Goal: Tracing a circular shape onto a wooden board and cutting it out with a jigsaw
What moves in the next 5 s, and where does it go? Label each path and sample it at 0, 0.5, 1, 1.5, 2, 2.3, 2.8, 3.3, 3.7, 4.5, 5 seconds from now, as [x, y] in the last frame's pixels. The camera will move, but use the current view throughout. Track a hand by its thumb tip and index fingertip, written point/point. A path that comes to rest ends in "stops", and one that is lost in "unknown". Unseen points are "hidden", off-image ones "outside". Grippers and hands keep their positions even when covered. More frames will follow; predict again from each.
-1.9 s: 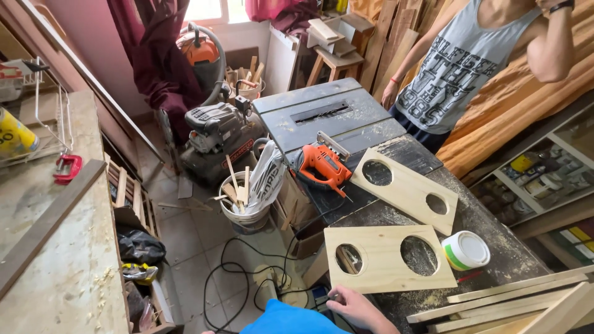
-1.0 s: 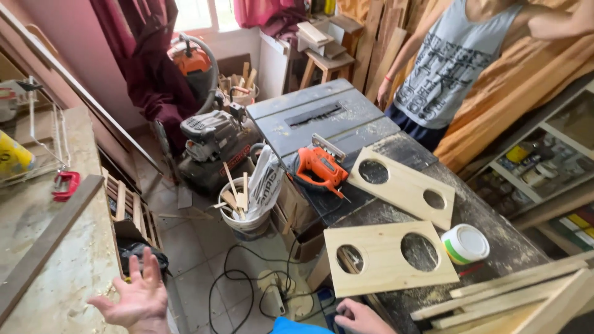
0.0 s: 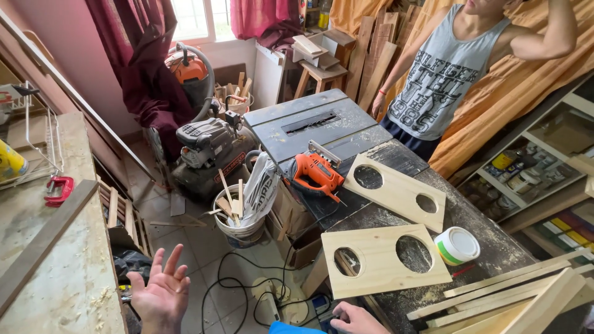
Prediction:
left hand: [126, 274]/[160, 249] [94, 286]/[123, 259] [246, 332]/[253, 242] [321, 329]/[320, 256] [302, 324]/[304, 253] [255, 320]/[254, 281] [257, 316]/[268, 264] [189, 240]/[215, 231] [250, 307]/[246, 300] outside outside
right hand: [331, 320]/[335, 318] [332, 322]/[334, 318] [373, 318]/[370, 237] [324, 329]/[321, 268] [317, 326]/[315, 267] [321, 315]/[317, 283] [355, 313]/[344, 239] [413, 270]/[376, 256] [391, 303]/[366, 300] outside outside

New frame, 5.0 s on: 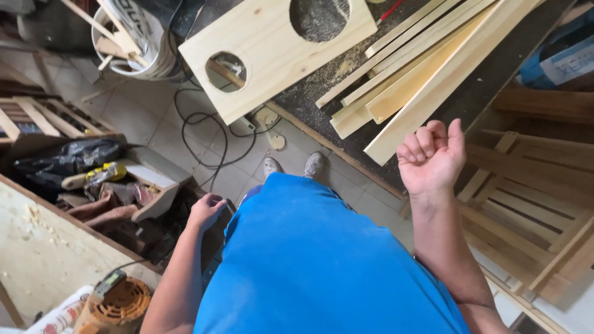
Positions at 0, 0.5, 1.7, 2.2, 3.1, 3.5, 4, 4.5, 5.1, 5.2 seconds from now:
left hand: [226, 199]/[220, 197] [215, 187]/[210, 184] [206, 181]/[206, 182] [236, 178]/[235, 179] [266, 153]/[272, 153] [302, 167]/[296, 168] [351, 170]/[340, 175] [346, 203]/[337, 208] [317, 244]/[313, 243] [305, 250]/[303, 250]
right hand: [457, 120]/[432, 124] [439, 152]/[412, 157] [423, 207]/[396, 210] [477, 149]/[460, 158] [573, 166]/[556, 183] outside outside outside [521, 121]/[521, 136] [489, 128]/[489, 144]

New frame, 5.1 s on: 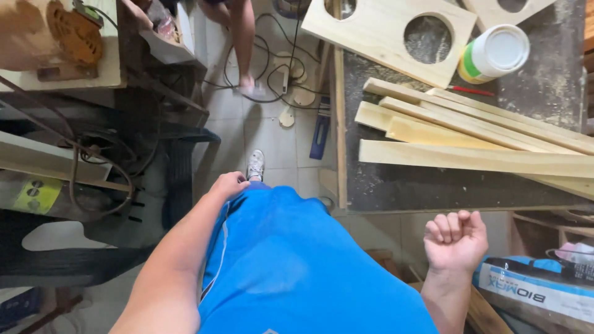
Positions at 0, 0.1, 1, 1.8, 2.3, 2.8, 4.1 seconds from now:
wooden board with two round holes: [385, 23] [385, 23] [385, 23] [385, 23] [388, 38] [387, 39] [362, 5]
left hand: [250, 183]/[246, 182] [237, 179]/[234, 179] [207, 108]/[207, 111] outside outside outside outside
right hand: [472, 212]/[464, 220] [453, 195]/[444, 202] [358, 34]/[351, 37] [369, 0]/[388, 3] [368, 7]/outside [351, 21]/outside outside

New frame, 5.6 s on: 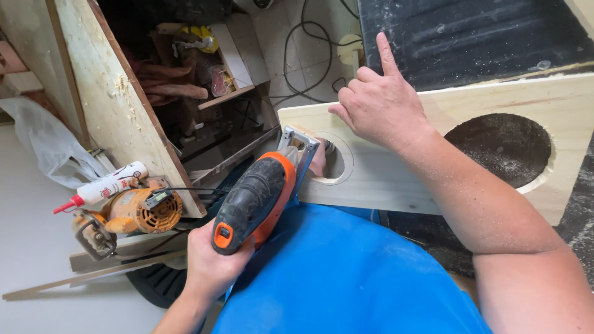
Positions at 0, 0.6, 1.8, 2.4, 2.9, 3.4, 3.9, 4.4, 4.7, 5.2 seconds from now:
left hand: [249, 242]/[241, 244] [248, 239]/[240, 244] [239, 235]/[232, 236] [237, 232]/[235, 230] [237, 242]/[236, 237] [237, 239]/[236, 234] [237, 233]/[238, 225] [237, 234]/[234, 226] [233, 233]/[233, 228] [232, 232]/[229, 225]

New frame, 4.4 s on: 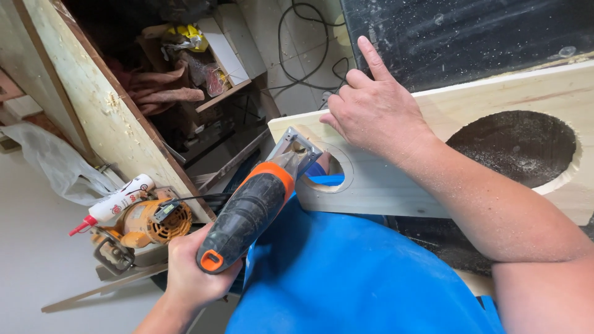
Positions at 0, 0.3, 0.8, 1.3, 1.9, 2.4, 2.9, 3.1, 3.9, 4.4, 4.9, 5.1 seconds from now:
orange and black jigsaw: [251, 208] [251, 207] [251, 205] [249, 207] [250, 203] [251, 202] [251, 200] [250, 199] [246, 193] stops
left hand: [238, 257]/[234, 250] [234, 257]/[233, 252] [232, 255]/[229, 250] [230, 257]/[224, 256] [228, 253]/[230, 246] [230, 244]/[230, 242] [223, 240]/[220, 245] [221, 237]/[215, 243] [210, 234]/[215, 232] [206, 233]/[221, 219] [209, 230]/[230, 212] [211, 229]/[232, 210]
right hand: [322, 114]/[354, 113] [322, 115]/[355, 113] [321, 115]/[355, 114] [321, 114]/[353, 113] [324, 112]/[351, 113] [323, 111]/[350, 112] [352, 106]/[354, 124] [348, 108]/[350, 127] [346, 109]/[344, 127] [340, 107]/[343, 124] [334, 109]/[343, 125] [339, 109]/[342, 126]

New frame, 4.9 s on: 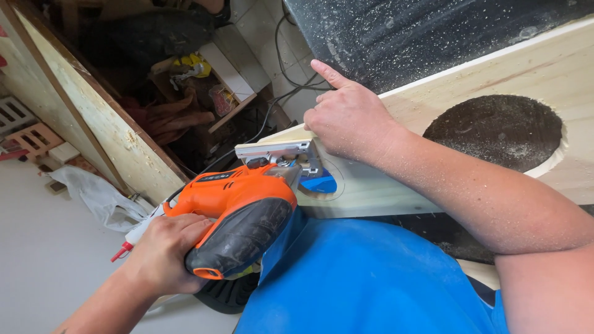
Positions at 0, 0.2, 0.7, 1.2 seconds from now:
right hand: [317, 120]/[329, 134] [322, 120]/[328, 135] [316, 120]/[329, 135] [352, 113]/[359, 42]

